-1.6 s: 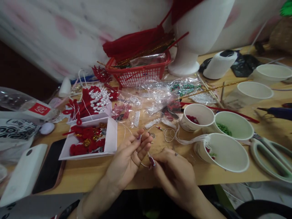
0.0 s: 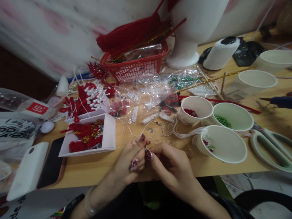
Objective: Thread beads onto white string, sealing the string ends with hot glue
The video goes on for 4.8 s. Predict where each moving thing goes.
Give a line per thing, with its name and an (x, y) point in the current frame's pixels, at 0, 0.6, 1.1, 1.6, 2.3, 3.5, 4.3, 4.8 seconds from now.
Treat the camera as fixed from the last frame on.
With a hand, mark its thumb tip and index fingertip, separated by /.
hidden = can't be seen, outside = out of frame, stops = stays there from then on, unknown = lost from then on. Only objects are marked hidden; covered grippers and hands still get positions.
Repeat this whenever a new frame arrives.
white string with small beads: (146, 145) (146, 145) (148, 145) (149, 149) (146, 148) (145, 155) (142, 152) (130, 148)
left hand: (147, 135)/(150, 145) (146, 138)/(151, 149) (148, 142)/(153, 145) (147, 146)/(152, 148) (143, 149)/(144, 153) (143, 154)/(141, 156) (139, 152)/(138, 156) unknown
right hand: (150, 154)/(149, 163) (150, 154)/(149, 161) (151, 152)/(146, 152) (152, 154)/(146, 156) (148, 154)/(148, 158) (141, 169)/(145, 161) (144, 158)/(143, 159) (155, 145)/(150, 150)

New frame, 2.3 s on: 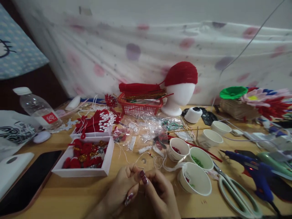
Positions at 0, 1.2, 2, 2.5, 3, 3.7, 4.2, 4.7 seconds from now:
white string with small beads: (141, 173) (141, 179) (138, 177) (127, 172) (134, 173) (143, 175) stops
left hand: (143, 170)/(138, 180) (141, 176)/(134, 184) (138, 173)/(132, 183) unknown
right hand: (143, 178)/(141, 185) (138, 189)/(138, 186) (138, 183)/(136, 187) (148, 173)/(144, 176) (158, 167)/(151, 159) (141, 183)/(136, 189) (142, 184)/(138, 188) (142, 182)/(140, 187)

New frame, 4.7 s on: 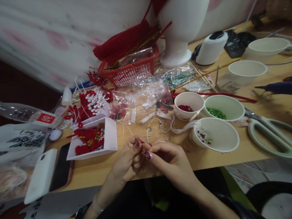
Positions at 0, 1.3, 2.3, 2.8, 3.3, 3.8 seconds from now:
left hand: (141, 141)/(142, 142) (143, 142)/(145, 134) (143, 144)/(146, 135) (143, 143)/(145, 134) (143, 145)/(145, 135) (143, 146)/(142, 132)
right hand: (146, 153)/(144, 158) (146, 153)/(146, 160) (146, 154)/(147, 160) (147, 154)/(149, 160) (146, 154)/(148, 161) (147, 153)/(151, 162)

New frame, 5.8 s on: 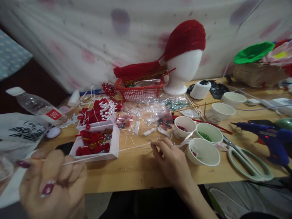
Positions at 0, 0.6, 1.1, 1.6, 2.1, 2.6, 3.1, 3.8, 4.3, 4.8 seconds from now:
white string with small beads: (130, 148) (133, 159) (142, 161) (146, 156) (144, 159) (144, 156) (145, 154) (146, 153) (141, 149) (143, 146)
right hand: (154, 146)/(150, 147) (158, 158)/(153, 154) (143, 168)/(142, 172) (149, 162)/(144, 164) (151, 159)/(146, 159) (152, 161)/(151, 165) (154, 159)/(153, 163) (150, 157)/(148, 162) (142, 152)/(141, 157) (145, 150)/(141, 149)

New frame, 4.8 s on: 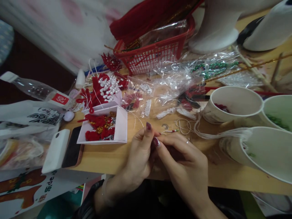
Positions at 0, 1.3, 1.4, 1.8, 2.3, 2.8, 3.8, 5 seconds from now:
white string with small beads: (155, 137) (160, 139) (161, 140) (162, 140) (163, 141) (152, 159) (146, 154) (143, 153)
left hand: (150, 123)/(156, 137) (160, 129)/(160, 138) (162, 131)/(162, 139) (165, 132)/(164, 140) (163, 134)/(163, 140) (154, 154)/(157, 151) (146, 158)/(152, 156) (136, 153)/(138, 155)
right hand: (157, 142)/(151, 142) (165, 147)/(157, 150) (166, 147)/(159, 150) (166, 147)/(159, 149) (166, 146)/(159, 151) (157, 160)/(149, 162) (160, 163)/(150, 164) (160, 160)/(149, 160)

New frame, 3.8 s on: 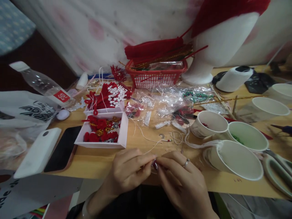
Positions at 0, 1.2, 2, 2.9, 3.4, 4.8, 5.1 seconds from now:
white string with small beads: (150, 156) (147, 155) (136, 156) (123, 148) (132, 144) (150, 149) (154, 151)
left hand: (150, 159)/(156, 157) (140, 154)/(143, 156) (113, 160)/(117, 158) (101, 161)/(105, 162) unknown
right hand: (161, 164)/(153, 165) (161, 162)/(153, 160) (152, 157)/(148, 149) (141, 159)/(138, 150) (143, 150)/(139, 151) (158, 157)/(154, 162) (162, 160)/(156, 163)

